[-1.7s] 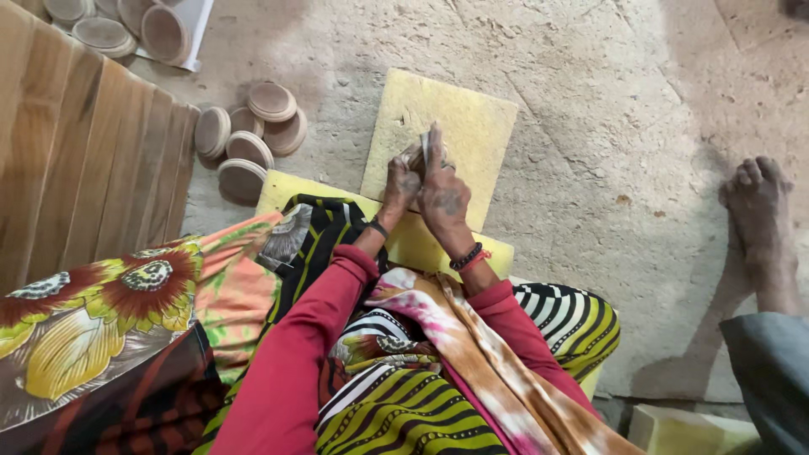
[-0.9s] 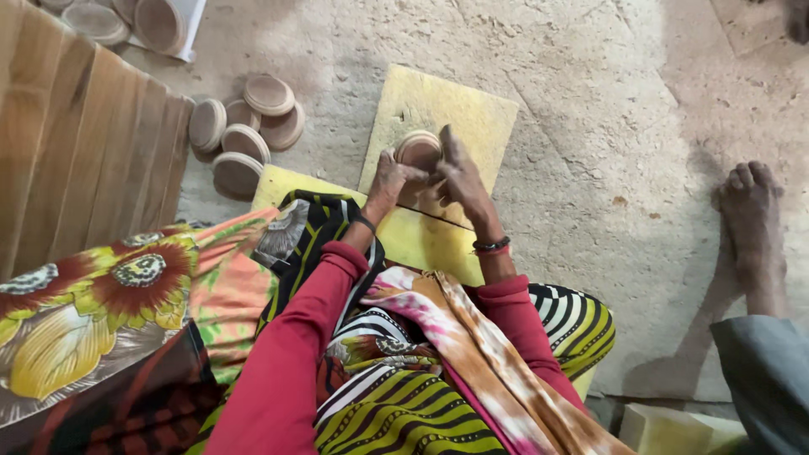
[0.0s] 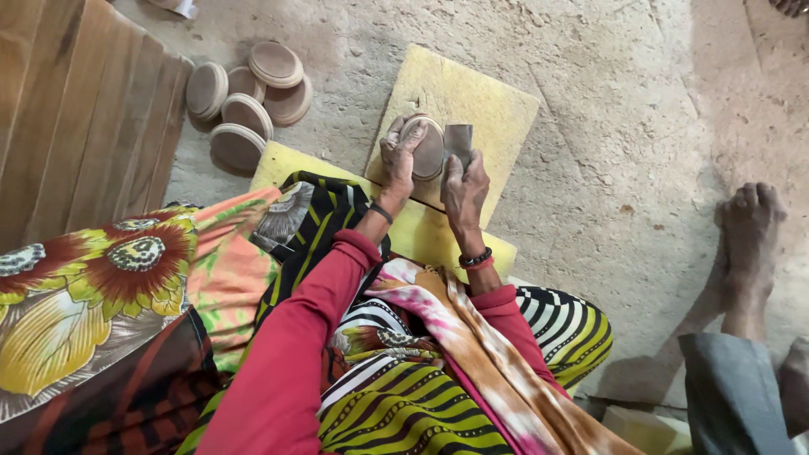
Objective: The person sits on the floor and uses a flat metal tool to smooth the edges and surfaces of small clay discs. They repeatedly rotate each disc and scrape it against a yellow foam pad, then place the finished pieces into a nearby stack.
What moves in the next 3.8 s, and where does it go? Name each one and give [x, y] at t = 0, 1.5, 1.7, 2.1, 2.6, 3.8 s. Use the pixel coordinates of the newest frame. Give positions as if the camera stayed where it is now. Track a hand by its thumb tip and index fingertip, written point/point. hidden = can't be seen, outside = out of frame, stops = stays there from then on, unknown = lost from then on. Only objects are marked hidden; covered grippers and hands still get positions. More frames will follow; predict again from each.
round brown disc: [423, 147] [423, 125] [426, 136] [426, 141] [429, 143] [423, 139]
flat gray rectangular smoothing tool: [458, 149] [486, 159] [467, 155] [469, 158] [471, 158] [459, 153]
left hand: [423, 125]/[423, 118] [413, 112]/[394, 102] [422, 128]/[399, 116] [425, 132]/[410, 118] [428, 134]/[411, 121] [418, 123]/[407, 110]
right hand: [455, 155]/[457, 158] [485, 156]/[478, 163] [466, 156]/[467, 150] [467, 158]/[466, 148] [467, 155]/[465, 151] [452, 151]/[453, 149]

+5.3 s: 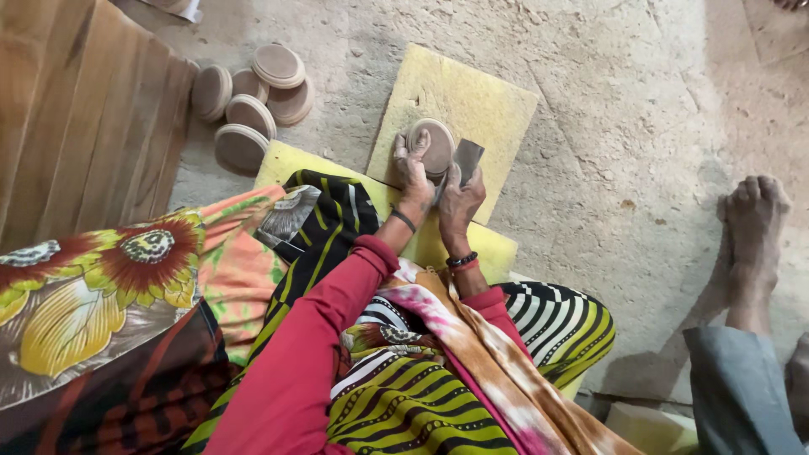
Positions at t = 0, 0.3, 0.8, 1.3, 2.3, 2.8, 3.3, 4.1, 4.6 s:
round brown disc: [431, 147] [428, 152] [426, 178] [432, 147] [428, 151] [434, 144] [440, 168] [440, 143] [448, 156]
flat gray rectangular smoothing tool: [464, 163] [464, 156] [443, 136] [465, 147] [467, 149] [469, 161] [472, 143] [486, 163] [487, 152]
left hand: [425, 132]/[410, 127] [430, 144]/[419, 132] [443, 173]/[445, 154] [439, 127]/[430, 120] [426, 131]/[425, 124] [436, 139]/[420, 122] [445, 165]/[444, 149] [441, 144]/[431, 125] [451, 166]/[446, 140]
right hand: [454, 164]/[459, 160] [455, 159]/[460, 156] [449, 154]/[443, 146] [455, 152]/[458, 146] [459, 157]/[458, 146] [461, 156]/[458, 153] [469, 150]/[467, 137] [479, 162]/[495, 144] [488, 155]/[491, 151]

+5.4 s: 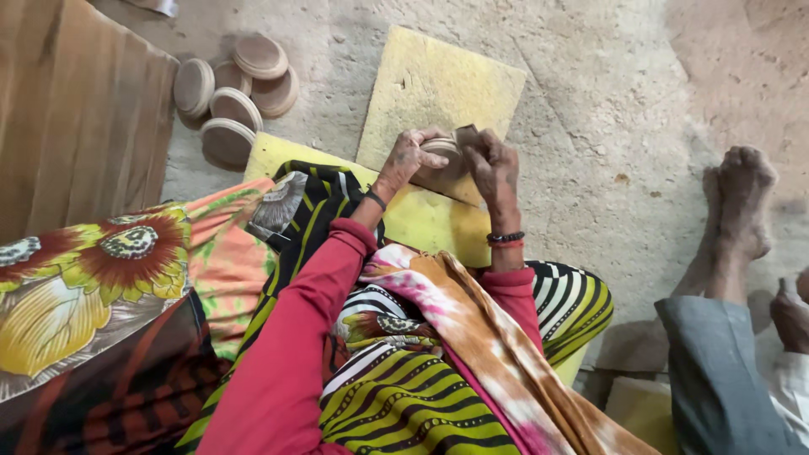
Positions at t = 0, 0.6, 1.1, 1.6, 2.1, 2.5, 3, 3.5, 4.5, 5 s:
round brown disc: [440, 155] [442, 162] [441, 157] [441, 134] [431, 142] [436, 146] [438, 150] [439, 162] [434, 143] [427, 139]
flat gray rectangular smoothing tool: [469, 142] [457, 147] [474, 156] [473, 152] [468, 147] [475, 151] [474, 148] [454, 138] [455, 129] [455, 142]
left hand: [445, 164]/[448, 142] [441, 169]/[451, 148] [443, 163]/[449, 143] [441, 143]/[438, 117] [439, 145]/[436, 121] [446, 144]/[442, 124] [449, 152]/[446, 132] [446, 162]/[452, 138] [440, 158]/[442, 137] [436, 156]/[436, 132]
right hand: [468, 149]/[472, 148] [469, 146]/[463, 144] [470, 157]/[473, 157] [468, 144]/[468, 138] [463, 141]/[466, 143] [471, 142]/[474, 144] [468, 147]/[471, 142] [459, 142]/[462, 141] [465, 132]/[463, 131] [455, 143]/[465, 149]

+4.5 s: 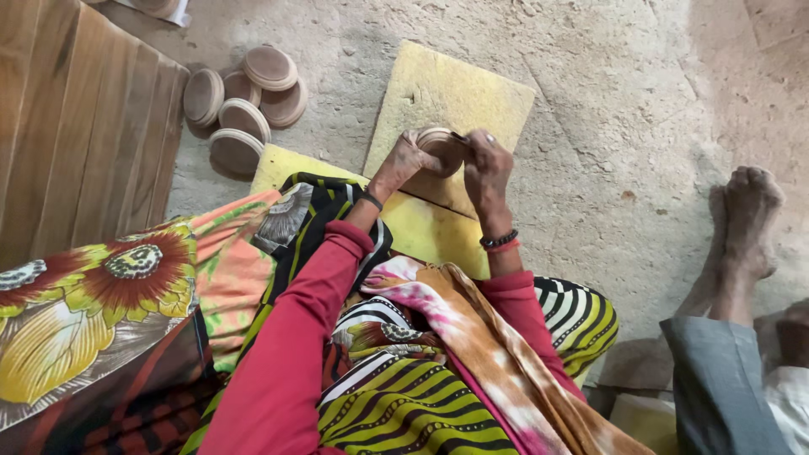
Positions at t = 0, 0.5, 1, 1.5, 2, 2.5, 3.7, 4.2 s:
left hand: [445, 167]/[447, 146] [440, 165]/[441, 141] [440, 150]/[449, 135] [448, 158]/[448, 134] [441, 149]/[447, 137] [442, 160]/[447, 147] [439, 154]/[441, 137] [447, 160]/[446, 139]
right hand: [470, 142]/[469, 142] [460, 152]/[470, 159] [431, 146]/[432, 137] [463, 149]/[465, 150] [447, 147]/[448, 142] [469, 154]/[470, 152] [462, 146]/[455, 135] [469, 142]/[467, 139]

